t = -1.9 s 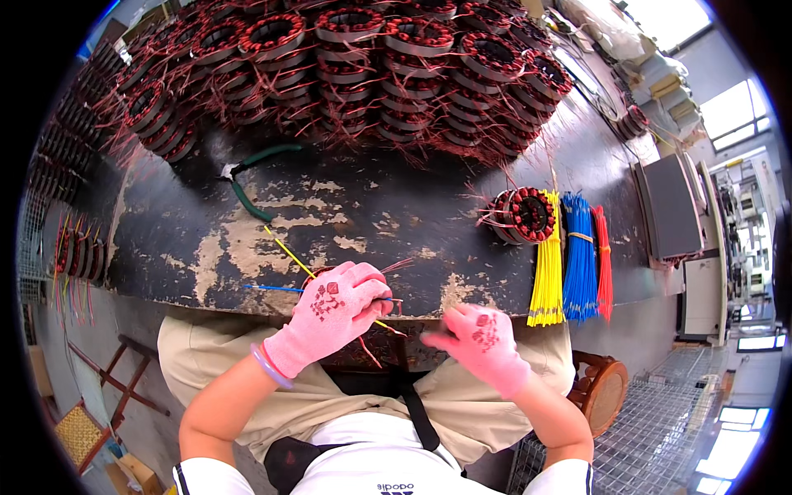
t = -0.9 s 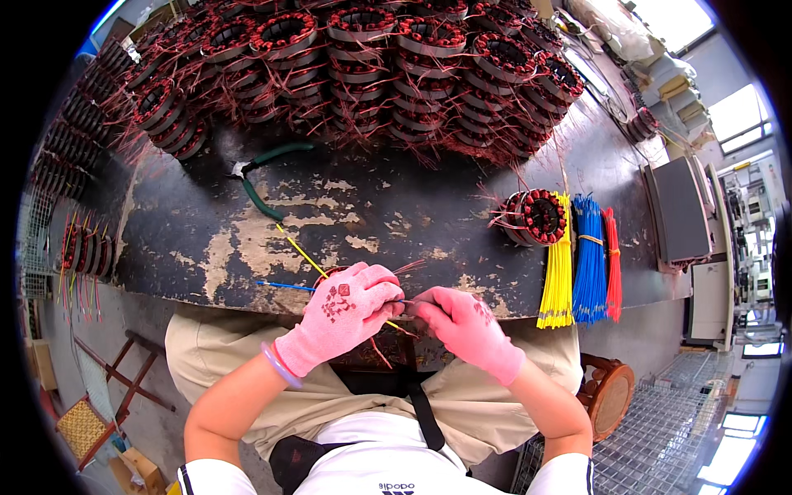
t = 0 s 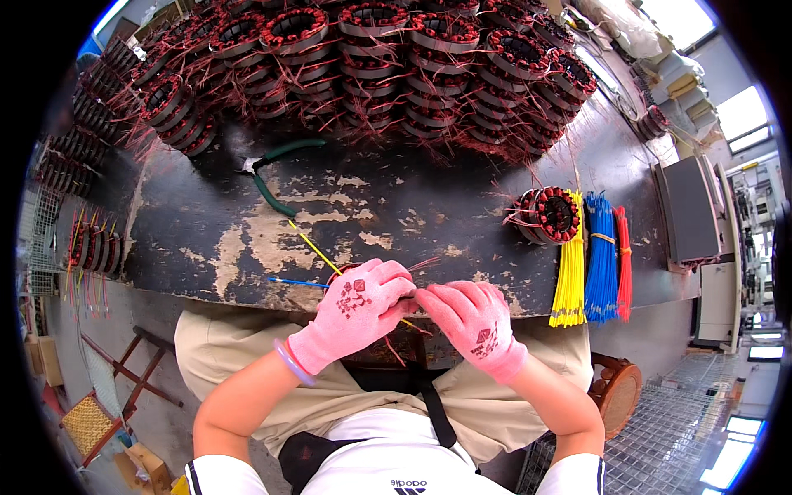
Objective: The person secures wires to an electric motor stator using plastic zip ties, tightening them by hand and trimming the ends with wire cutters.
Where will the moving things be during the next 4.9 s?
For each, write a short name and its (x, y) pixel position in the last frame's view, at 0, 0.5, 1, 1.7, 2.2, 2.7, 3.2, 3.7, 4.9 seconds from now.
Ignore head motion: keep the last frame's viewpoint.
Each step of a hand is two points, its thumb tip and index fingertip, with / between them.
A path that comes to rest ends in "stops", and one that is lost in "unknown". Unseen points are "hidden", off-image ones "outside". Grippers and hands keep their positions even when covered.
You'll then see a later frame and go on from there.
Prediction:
red-wound motor stator with lead wires: (351, 288) (363, 303) (361, 298) (349, 297) (369, 304) (373, 308) (365, 310) (366, 309) hidden
red lead wire: hidden hidden hidden (610, 303) (660, 314) (322, 290) (338, 279) stops
left hand: (411, 306)/(409, 294) (375, 287)/(389, 268) (375, 286)/(381, 259) (366, 274)/(371, 251) (363, 279)/(366, 243) (373, 288)/(385, 272) (376, 271)/(388, 246) (381, 264)/(384, 253) (405, 296)/(407, 284)
right hand: (432, 315)/(423, 296) (431, 310)/(405, 292) (531, 296)/(540, 276) (622, 310)/(611, 320) (662, 344)/(654, 362) (441, 283)/(441, 278) (394, 294)/(403, 295) (398, 278)/(395, 268) (424, 294)/(428, 265)

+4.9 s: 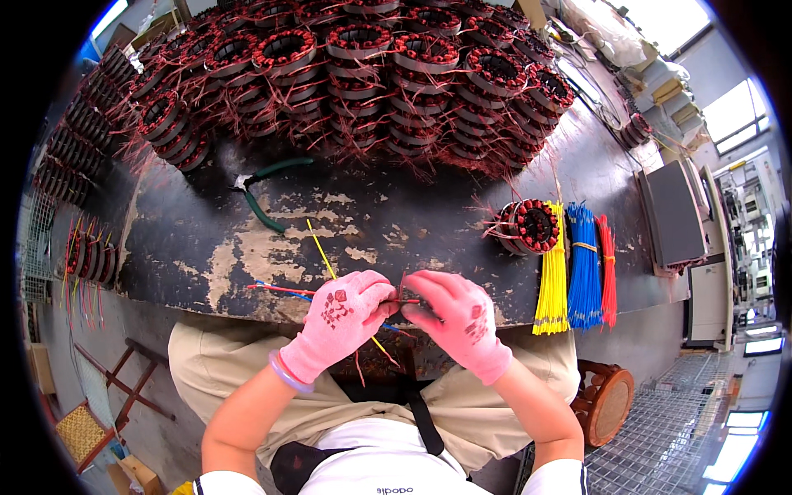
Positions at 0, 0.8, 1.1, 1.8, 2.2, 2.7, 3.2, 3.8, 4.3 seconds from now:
right hand: (408, 306)/(411, 278) (402, 297)/(398, 302) (407, 305)/(410, 287) (402, 306)/(405, 307) (412, 308)/(402, 319) (415, 304)/(413, 314) (400, 308)/(400, 287) (396, 302)/(396, 311) (404, 314)/(394, 291)

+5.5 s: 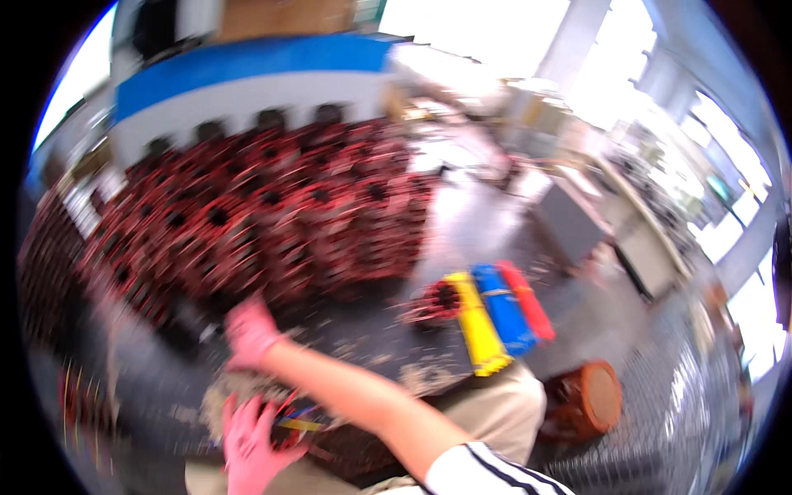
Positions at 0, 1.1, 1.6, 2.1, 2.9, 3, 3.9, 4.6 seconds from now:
red-wound motor stator with lead wires: (292, 423) hidden hidden hidden hidden (315, 379) (298, 386) (296, 387)
green-handled wire cutters: hidden (352, 351) (352, 355) (351, 345) (325, 361) (377, 362) (372, 379) (364, 376)
left hand: (303, 449)/(274, 406) (304, 415)/(286, 369) (302, 419)/(286, 367) (301, 394)/(290, 348) (274, 428)/(253, 378) (304, 427)/(288, 378) (303, 417)/(299, 360) (303, 418)/(298, 360)
right hand: (230, 369)/(240, 330) (341, 364)/(338, 376) (343, 367)/(343, 376) (344, 352)/(329, 360) (317, 362)/(302, 376) (368, 360)/(353, 373) (380, 389)/(370, 402) (370, 382)/(364, 395)

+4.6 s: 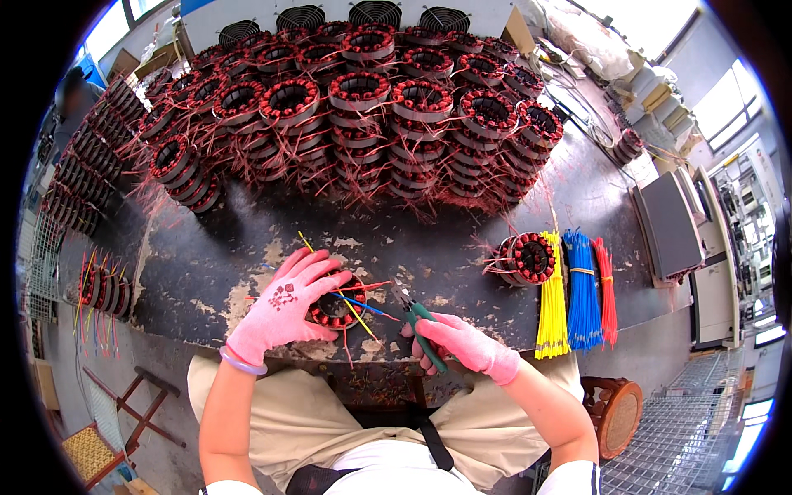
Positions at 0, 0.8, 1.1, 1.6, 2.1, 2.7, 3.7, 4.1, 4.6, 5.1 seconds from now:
red-wound motor stator with lead wires: (335, 302) (336, 305) (338, 308) (337, 306) (334, 308) (333, 307) (229, 312) (235, 313) (123, 306) (95, 274)
green-handled wire cutters: (416, 316) (416, 326) (421, 322) (412, 330) (424, 326) (410, 328) (294, 232) (282, 221) stops
red lead wire: (334, 291) (331, 294) (332, 296) (326, 293) (322, 293) (320, 293) (225, 297) (232, 298) (147, 284) (88, 271)
left hand: (332, 337)/(348, 273) (338, 339)/(335, 276) (342, 341)/(331, 272) (341, 340)/(324, 272) (350, 338)/(311, 277) (350, 333)/(305, 279) (244, 336)/(207, 287) (250, 336)/(213, 287) (144, 323)/(99, 289) (102, 279)/(76, 257)
right hand: (419, 322)/(407, 332) (418, 338)/(405, 345) (421, 333)/(407, 338) (415, 339)/(399, 349) (427, 335)/(407, 345) (412, 333)/(397, 349) (295, 250)/(304, 213) (340, 331)/(328, 303) (393, 276)/(391, 245) (375, 325)/(368, 292)

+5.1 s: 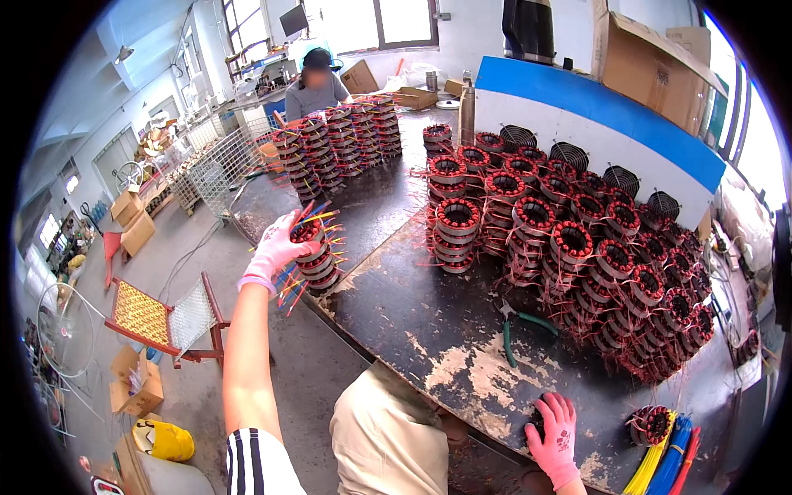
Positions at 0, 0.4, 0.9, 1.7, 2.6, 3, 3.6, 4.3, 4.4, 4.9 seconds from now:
red-wound motor stator with lead wires: (307, 236) (303, 231) (305, 235) (285, 227) (403, 333) stops
red-wound motor stator with lead wires: (304, 245) (304, 245) (304, 245) (304, 245) (306, 244) (359, 296) (482, 391) (489, 397) (487, 399) (496, 406)
red lead wire: (295, 226) (292, 224) (293, 227) (273, 223) (384, 338) stops
left hand: (317, 248)/(295, 208) (312, 248)/(294, 210) (314, 250)/(294, 214) (293, 234)/(275, 212) (317, 261)/(291, 222) (371, 322)/(346, 241) (478, 414)/(497, 349) (491, 429)/(506, 348) (494, 434)/(499, 349) (500, 453)/(494, 356)

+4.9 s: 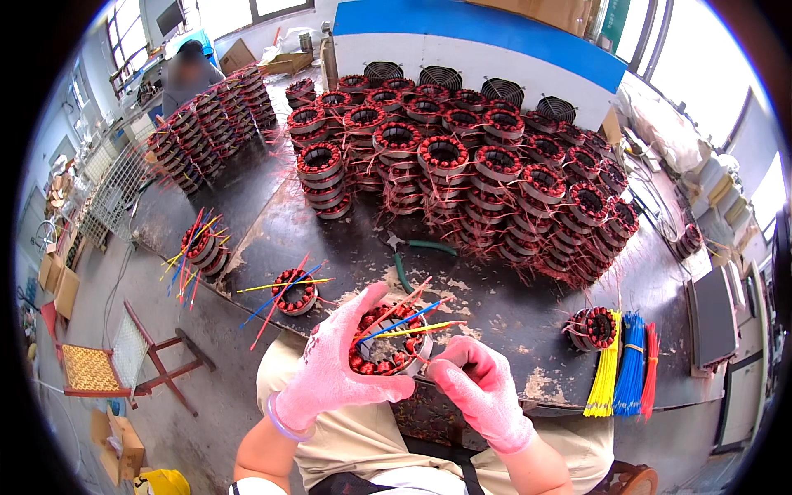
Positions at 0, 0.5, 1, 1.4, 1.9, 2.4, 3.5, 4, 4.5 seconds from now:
red-wound motor stator with lead wires: (387, 342) (403, 342) (400, 346) (393, 347) (384, 344) (388, 354) (342, 330) (354, 334) (363, 333)
left hand: (410, 393)/(376, 289) (419, 390)/(403, 306) (418, 396)/(404, 309) (415, 398)/(388, 296) (407, 385)/(378, 292) (404, 376)/(390, 314) (260, 312)/(364, 289) (271, 307)/(392, 296) (280, 308)/(391, 296)
right hand: (432, 369)/(432, 375) (440, 371)/(437, 371) (442, 372)/(438, 374) (440, 377)/(437, 378) (435, 378)/(434, 374) (432, 377)/(427, 363) (453, 380)/(442, 365) (452, 377)/(439, 369) (445, 375)/(432, 370)

